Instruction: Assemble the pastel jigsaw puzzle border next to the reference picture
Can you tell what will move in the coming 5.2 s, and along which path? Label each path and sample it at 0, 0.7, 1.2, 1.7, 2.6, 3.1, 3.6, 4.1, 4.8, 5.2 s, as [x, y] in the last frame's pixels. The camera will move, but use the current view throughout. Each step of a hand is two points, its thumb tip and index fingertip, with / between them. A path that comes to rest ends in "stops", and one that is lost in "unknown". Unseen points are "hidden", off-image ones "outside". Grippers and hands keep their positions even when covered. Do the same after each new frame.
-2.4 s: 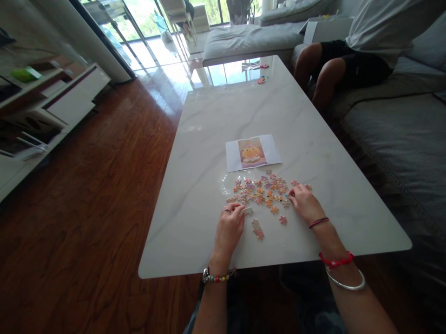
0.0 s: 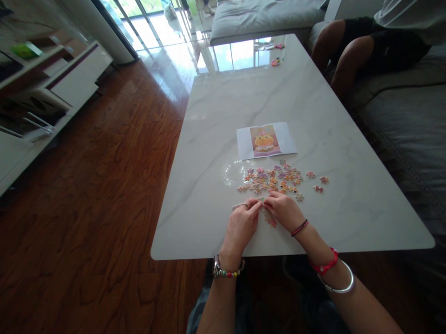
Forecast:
L-shaped pastel jigsaw section: [256, 200] hidden hidden [252, 202] [249, 204] stops
left hand: [257, 213]/[265, 204] [261, 209]/[264, 205] [260, 208]/[264, 202] [258, 217]/[268, 206] [240, 219]/[246, 208] [238, 218]/[244, 202] [238, 216]/[242, 201] [222, 201]/[219, 188] [227, 203]/[230, 195] [227, 202]/[230, 192]
right hand: [266, 204]/[267, 209] [268, 220]/[271, 213] [267, 218]/[273, 216] [268, 217]/[270, 211] [267, 216]/[263, 211] [266, 215]/[261, 210] [265, 215]/[262, 211] [313, 194]/[311, 189] [317, 190]/[315, 182] [321, 188]/[318, 185]

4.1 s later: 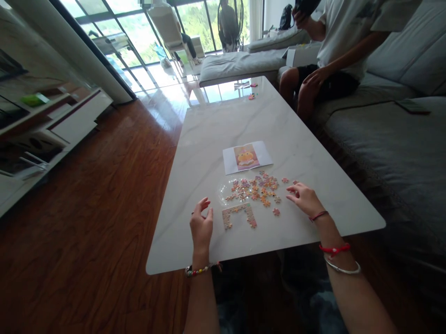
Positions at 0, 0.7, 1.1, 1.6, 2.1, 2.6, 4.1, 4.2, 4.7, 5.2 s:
left hand: [211, 209]/[208, 199] [215, 211]/[218, 204] [216, 210]/[218, 202] [220, 207]/[223, 200] [232, 206]/[237, 198] [229, 201]/[233, 194] [224, 203]/[228, 196] [224, 203]/[228, 196] [217, 205]/[221, 198] [220, 206]/[223, 199]
right hand: [287, 196]/[286, 192] [290, 192]/[288, 186] [294, 191]/[293, 189] [272, 181]/[273, 180] [282, 184]/[279, 185] [261, 175]/[260, 171] [265, 182]/[262, 183] [265, 180]/[264, 182] [272, 184]/[271, 183] [280, 216]/[276, 211]

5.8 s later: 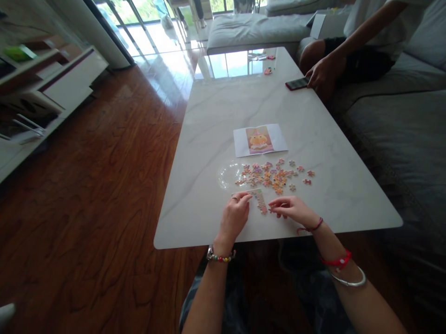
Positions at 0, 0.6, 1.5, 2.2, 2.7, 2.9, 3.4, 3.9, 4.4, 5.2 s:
pink jigsaw piece: [270, 209] [266, 214] [242, 215] [240, 215] [271, 201] [285, 202] stops
left hand: [247, 204]/[253, 197] [240, 201]/[246, 195] [228, 204]/[233, 198] [230, 206]/[235, 200] [233, 200]/[237, 195] [243, 193]/[246, 188] [241, 182]/[243, 177] [240, 180]/[241, 176] [237, 181]/[237, 176] [234, 179]/[235, 175]
right hand: [273, 211]/[268, 207] [266, 218]/[267, 217] [241, 217]/[244, 218] [240, 217]/[242, 216] [272, 201]/[270, 203] [286, 201]/[286, 201] [322, 175]/[320, 175] [309, 177]/[306, 173] [300, 173]/[297, 168] [313, 167]/[309, 164]

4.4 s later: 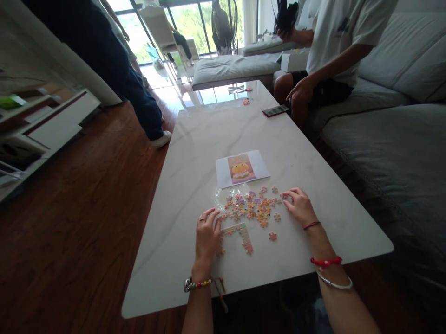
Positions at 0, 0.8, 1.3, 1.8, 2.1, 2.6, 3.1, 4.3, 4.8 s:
left hand: [219, 218]/[220, 213] [217, 216]/[219, 210] [238, 218]/[240, 208] [231, 217]/[232, 206] [234, 220]/[235, 208] [225, 218]/[224, 206] [215, 221]/[220, 214] [214, 224]/[216, 216] [212, 225]/[215, 216]
right hand: [285, 201]/[282, 196] [297, 193]/[293, 190] [257, 204]/[248, 199] [262, 200]/[255, 197] [259, 202]/[252, 197] [258, 204]/[253, 205] [280, 194]/[275, 190] [273, 202]/[266, 195] [278, 198]/[274, 193]

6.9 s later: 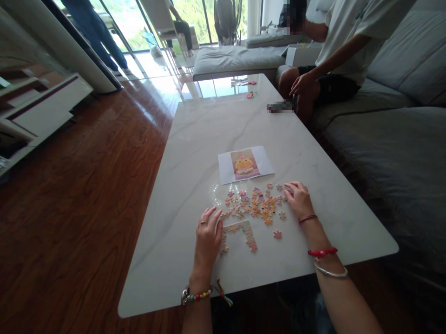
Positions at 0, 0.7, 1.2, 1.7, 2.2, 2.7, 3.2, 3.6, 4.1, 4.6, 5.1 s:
left hand: [221, 221]/[223, 210] [220, 222]/[222, 211] [227, 219]/[228, 209] [226, 219]/[227, 209] [227, 218]/[228, 208] [227, 218]/[229, 208] [211, 223]/[219, 209] [213, 221]/[221, 209] [221, 218]/[228, 206] [222, 217]/[229, 205] [216, 219]/[223, 207]
right hand: [287, 190]/[284, 185] [290, 189]/[289, 185] [288, 202]/[285, 197] [288, 197]/[286, 194] [277, 200]/[274, 196] [285, 197]/[282, 196] [283, 199]/[282, 199] [286, 196]/[284, 195] [299, 192]/[297, 191] [287, 209]/[283, 205] [287, 201]/[284, 201]

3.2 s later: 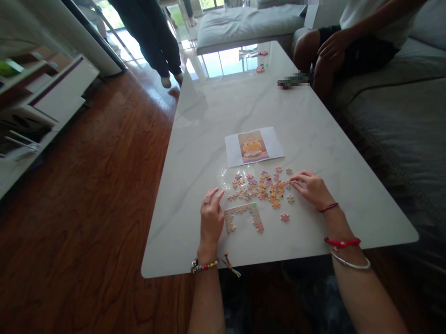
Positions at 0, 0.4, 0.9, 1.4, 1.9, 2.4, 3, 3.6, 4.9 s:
left hand: [217, 204]/[225, 191] [219, 202]/[227, 191] [227, 200]/[234, 188] [228, 199]/[235, 187] [222, 200]/[230, 189] [224, 200]/[231, 189] [227, 200]/[235, 189] stops
right hand: [292, 183]/[290, 183] [295, 180]/[293, 179] [310, 176]/[307, 175] [295, 193]/[292, 189] [296, 185]/[293, 185] [296, 184]/[292, 184] [303, 180]/[298, 179] [310, 181]/[309, 179] [284, 189]/[280, 186]

